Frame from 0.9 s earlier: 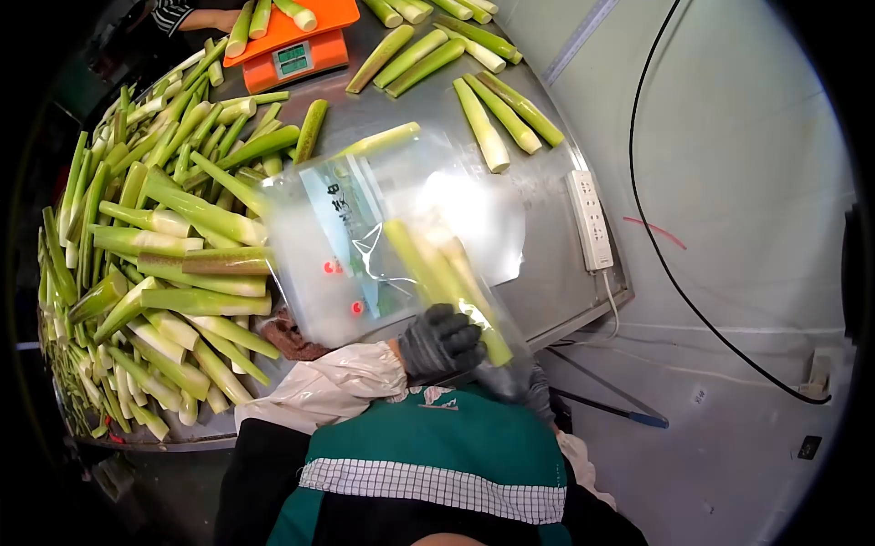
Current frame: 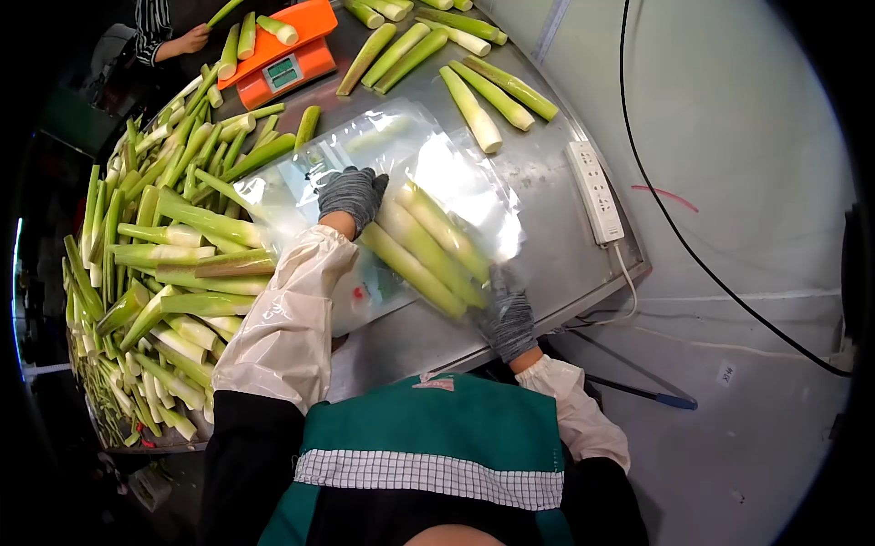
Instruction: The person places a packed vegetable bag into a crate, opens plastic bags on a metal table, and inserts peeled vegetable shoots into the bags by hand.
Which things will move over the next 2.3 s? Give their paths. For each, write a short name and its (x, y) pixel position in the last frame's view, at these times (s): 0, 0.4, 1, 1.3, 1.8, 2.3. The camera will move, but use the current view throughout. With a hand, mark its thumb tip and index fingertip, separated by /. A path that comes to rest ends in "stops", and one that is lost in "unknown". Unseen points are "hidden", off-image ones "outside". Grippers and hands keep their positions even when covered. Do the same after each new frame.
clear plastic bag: (417, 232) (416, 230) (406, 213) (412, 209) (445, 206) (467, 226)
bunch of three peeled shoots: (427, 253) (419, 246) (399, 219) (407, 210) (435, 195) (459, 209)
left hand: (384, 178)/(368, 185) (381, 165)/(363, 151) (482, 255)/(484, 248) (489, 251)/(493, 246) (511, 257)/(519, 226) (448, 291)/(448, 304)
right hand: (470, 312)/(492, 269) (471, 296)/(486, 268) (467, 283)/(470, 264) (461, 278)/(467, 257) (475, 248)/(494, 221) (532, 311)/(529, 306)

